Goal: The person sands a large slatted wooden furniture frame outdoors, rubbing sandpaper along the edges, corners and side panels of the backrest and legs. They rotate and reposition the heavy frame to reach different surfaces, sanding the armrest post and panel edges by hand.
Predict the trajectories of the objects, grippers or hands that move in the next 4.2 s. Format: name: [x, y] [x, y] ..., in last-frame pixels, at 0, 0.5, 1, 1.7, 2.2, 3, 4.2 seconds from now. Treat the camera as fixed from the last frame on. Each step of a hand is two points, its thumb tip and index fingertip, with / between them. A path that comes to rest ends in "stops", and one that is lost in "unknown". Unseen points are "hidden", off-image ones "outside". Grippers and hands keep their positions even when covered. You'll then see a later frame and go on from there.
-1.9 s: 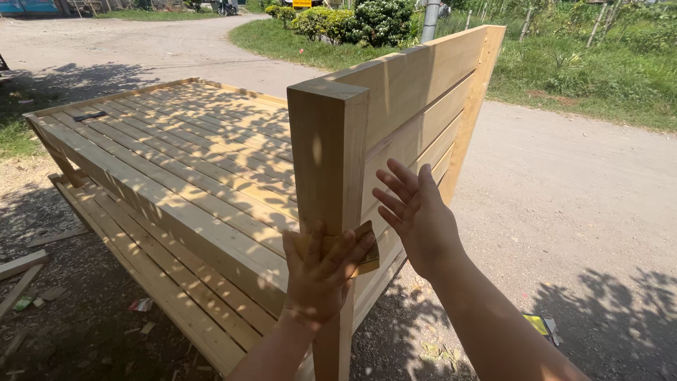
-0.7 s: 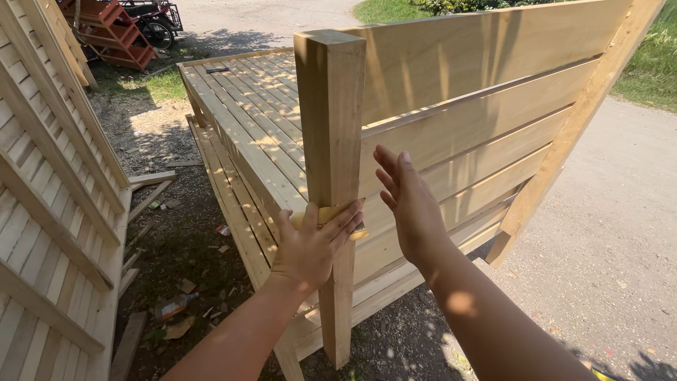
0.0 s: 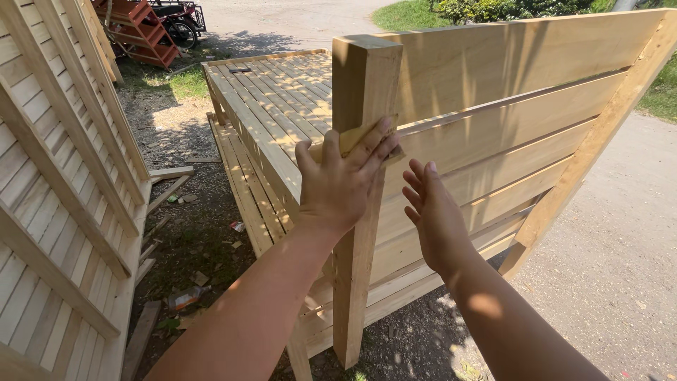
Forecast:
sandpaper sheet, black with yellow backing: [354, 142] [354, 187] [359, 227] [326, 256] [321, 210] [321, 108] [358, 88]
left hand: [374, 165]/[393, 134] [374, 205]/[395, 177] [373, 237]/[390, 213] [334, 256]/[340, 250] [326, 212]/[343, 212] [323, 114]/[349, 121] [358, 135]/[365, 101]
right hand: [433, 168]/[413, 162] [446, 170]/[423, 166] [441, 182]/[420, 174] [407, 192]/[388, 181] [407, 190]/[386, 180] [411, 185]/[384, 179] [419, 165]/[389, 159]

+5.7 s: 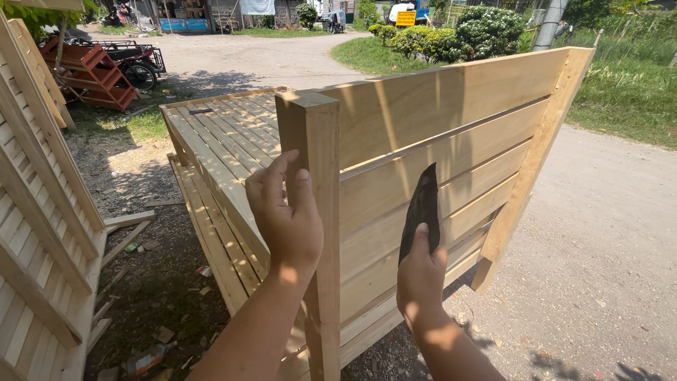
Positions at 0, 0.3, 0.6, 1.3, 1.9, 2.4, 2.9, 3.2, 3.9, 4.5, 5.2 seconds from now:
sandpaper sheet, black with yellow backing: [422, 212] [356, 189] [363, 145] [352, 141] [328, 81] [336, 167] [333, 188] [333, 172] [340, 181] [343, 228] [352, 245]
left hand: [304, 168]/[295, 150] [307, 147]/[289, 126] [327, 156]/[301, 143] [322, 116]/[294, 114] [316, 119]/[288, 118] [314, 123]/[286, 119] [310, 125]/[286, 120] [310, 124]/[287, 119] [313, 124]/[289, 118] [316, 120]/[291, 116] [324, 161]/[292, 149]
right hand: [422, 228]/[421, 225] [351, 190]/[353, 170] [358, 155]/[358, 140] [349, 147]/[337, 139] [336, 125]/[336, 96] [333, 194]/[336, 150] [329, 201]/[331, 159] [332, 193]/[337, 153] [338, 214]/[343, 176] [345, 239]/[342, 211] [350, 244]/[342, 234]

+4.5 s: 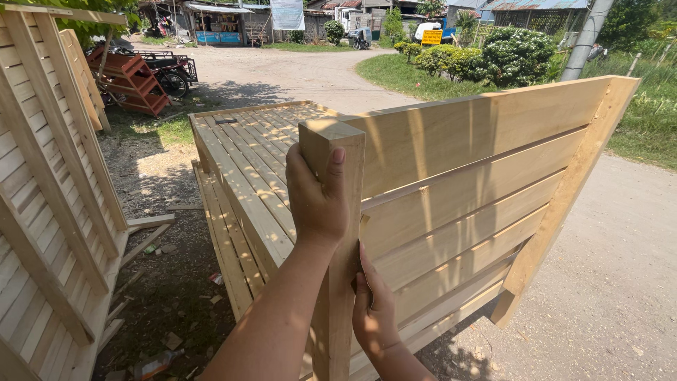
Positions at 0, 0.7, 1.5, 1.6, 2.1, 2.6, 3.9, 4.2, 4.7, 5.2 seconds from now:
sandpaper sheet, black with yellow backing: [360, 256] [368, 273] [367, 250] [367, 265] [371, 243] [374, 246] [371, 267] [372, 247] [361, 238] [375, 128]
left hand: [339, 151]/[315, 143] [345, 191]/[313, 174] [342, 222]/[313, 203] [342, 220]/[313, 203] [347, 215]/[317, 199] [351, 213]/[320, 197] [351, 217]/[318, 198] [349, 217]/[317, 200] [310, 218]/[318, 201] [296, 181]/[330, 165]
right hand: [361, 267]/[359, 238] [365, 272]/[358, 260] [365, 261]/[360, 253] [370, 261]/[364, 252] [370, 247]/[363, 239] [373, 251]/[365, 244] [371, 277]/[369, 262] [369, 267]/[368, 248] [338, 286]/[351, 250] [331, 190]/[345, 148]

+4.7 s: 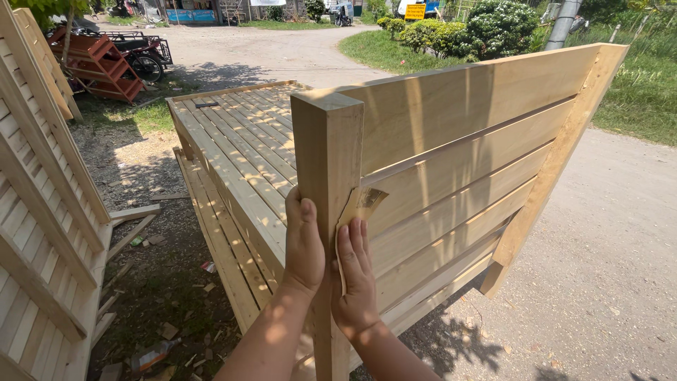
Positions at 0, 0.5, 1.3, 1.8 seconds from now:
sandpaper sheet, black with yellow backing: [355, 217] [368, 100] [353, 243] [352, 102]
left hand: [303, 199]/[309, 181] [286, 160]/[320, 143] [265, 191]/[286, 176] [287, 145]/[297, 119]
right hand: [335, 267]/[346, 229] [323, 168]/[336, 122] [320, 281]/[316, 249] [319, 176]/[312, 131]

